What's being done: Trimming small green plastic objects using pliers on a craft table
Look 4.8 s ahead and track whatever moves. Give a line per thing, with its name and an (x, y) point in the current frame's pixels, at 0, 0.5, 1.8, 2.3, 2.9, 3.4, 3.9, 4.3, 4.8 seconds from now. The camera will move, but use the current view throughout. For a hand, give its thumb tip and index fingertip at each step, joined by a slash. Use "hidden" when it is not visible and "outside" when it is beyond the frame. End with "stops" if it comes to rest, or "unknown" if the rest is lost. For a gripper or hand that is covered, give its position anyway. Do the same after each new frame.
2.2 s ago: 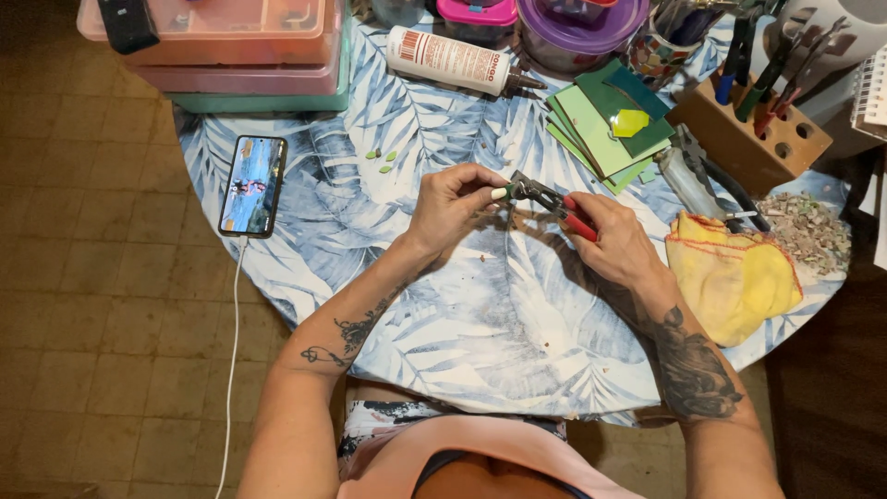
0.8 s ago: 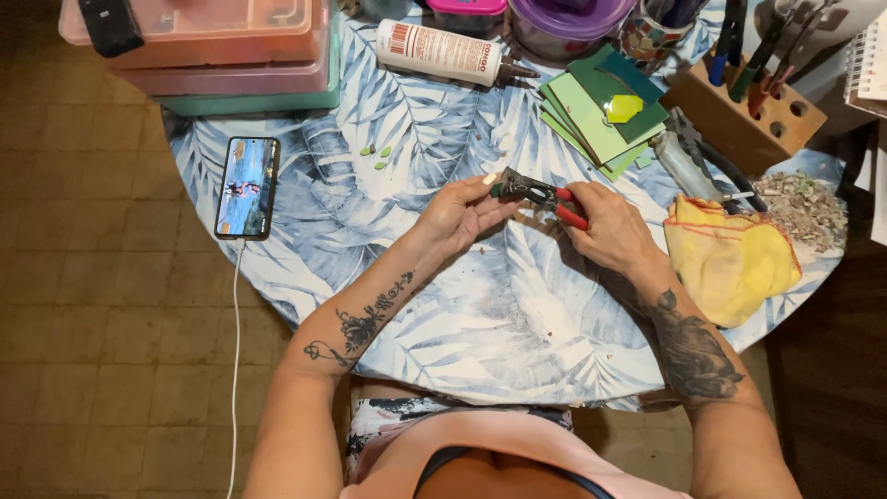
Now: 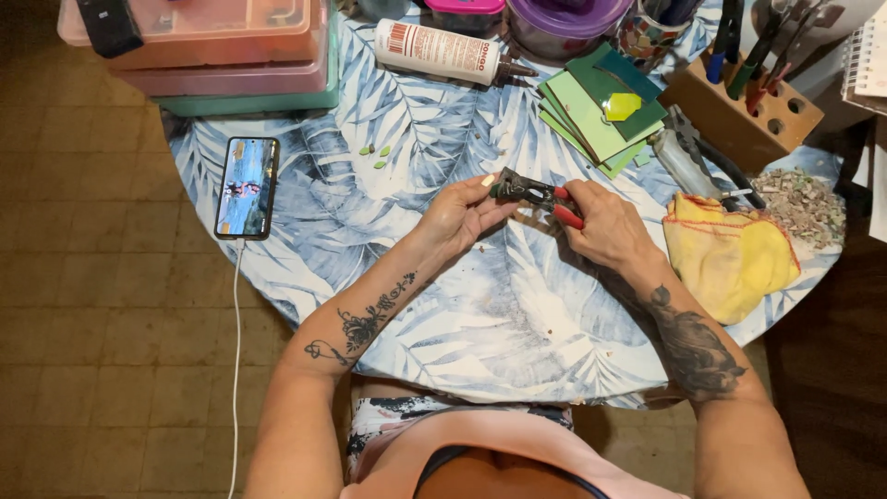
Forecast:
red-handled cutting pliers: (538, 194) (536, 196) (573, 172) (579, 168) (573, 173) (563, 178) (545, 197) stops
small dark green piece: (495, 190) (493, 191) (505, 194) (506, 190) (509, 185) (498, 167) (507, 181) stops
left hand: (490, 182)/(506, 177) (490, 181)/(506, 175) (504, 213)/(523, 173) (523, 212)/(539, 199) (492, 187)/(513, 185) (490, 172)/(497, 155) (495, 177)/(509, 163) stops
right hand: (561, 217)/(564, 195) (559, 216)/(566, 198) (583, 194)/(588, 175) (586, 197)/(595, 174) (585, 205)/(589, 176) (573, 207)/(579, 178) (563, 226)/(559, 189) stops

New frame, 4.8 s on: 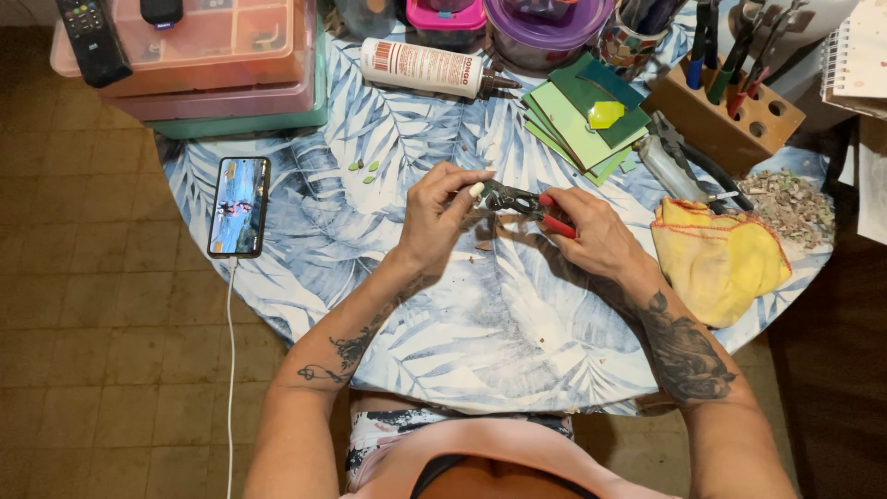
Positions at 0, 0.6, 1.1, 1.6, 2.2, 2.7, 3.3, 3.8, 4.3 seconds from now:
red-handled cutting pliers: (529, 205) (531, 206) (529, 211) (528, 211) (528, 212) (527, 214) (526, 220) (524, 230) (524, 233)
small dark green piece: (485, 189) (486, 188) (486, 196) (487, 199) (485, 200) (485, 203) (483, 215) (478, 226) (480, 229)
left hand: (473, 187)/(487, 172) (478, 188)/(485, 174) (479, 196)/(479, 207) (479, 197)/(481, 208) (478, 198)/(479, 209) (478, 198)/(475, 209) (478, 210)/(477, 217) (474, 224)/(470, 232) (473, 226)/(469, 235)
right hand: (545, 233)/(543, 195) (548, 235)/(544, 197) (550, 237)/(544, 202) (550, 237)/(544, 205) (550, 236)/(540, 200) (545, 239)/(537, 205) (547, 244)/(539, 206) (549, 256)/(533, 212) (546, 253)/(532, 216)

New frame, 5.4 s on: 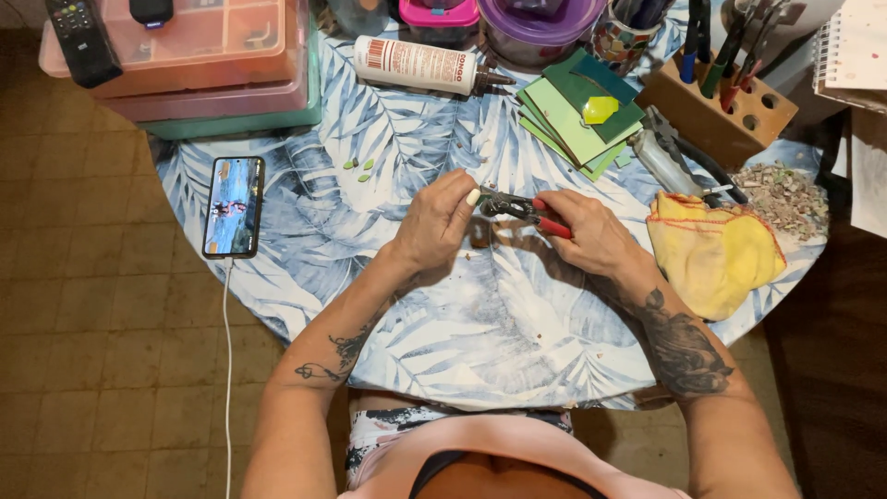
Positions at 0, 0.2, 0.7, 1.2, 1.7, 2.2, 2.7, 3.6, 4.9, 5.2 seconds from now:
right hand: (544, 234)/(533, 197) (545, 232)/(535, 196) (545, 233)/(537, 200) (548, 230)/(547, 208) (540, 235)/(535, 194) (540, 234)/(533, 198) (540, 234)/(533, 197) (541, 233)/(533, 196) (542, 236)/(531, 201) (548, 238)/(538, 214)

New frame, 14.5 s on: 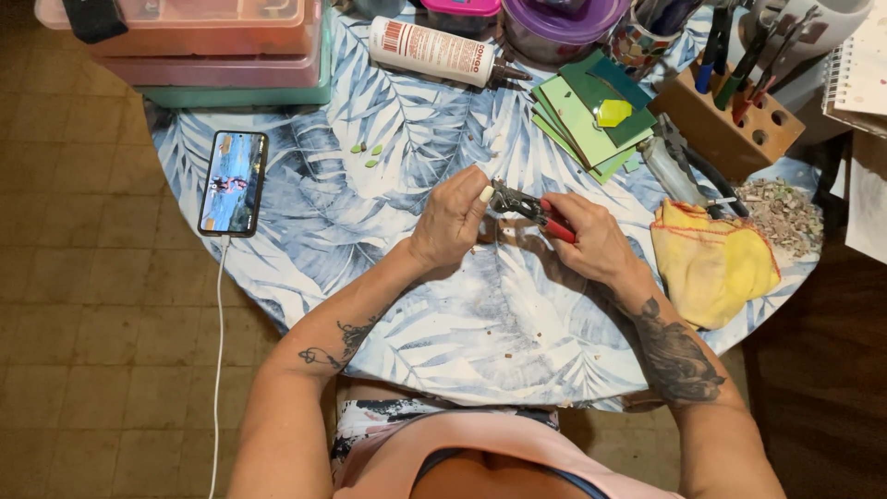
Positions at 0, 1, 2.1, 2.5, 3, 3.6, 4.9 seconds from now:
red-handled cutting pliers: (532, 208) (536, 213) (534, 210) (548, 192) (548, 191) (534, 205) (545, 190)
left hand: (485, 189)/(482, 204) (486, 197)/(488, 207) (484, 191)/(486, 207) (483, 185)/(488, 201) (484, 187)/(487, 202) (484, 181)/(483, 199) (481, 172)/(489, 189)
right hand: (547, 232)/(540, 201) (555, 238)/(541, 198) (554, 234)/(543, 203) (562, 222)/(556, 192) (562, 220)/(554, 191) (553, 233)/(544, 196) (561, 225)/(553, 194)

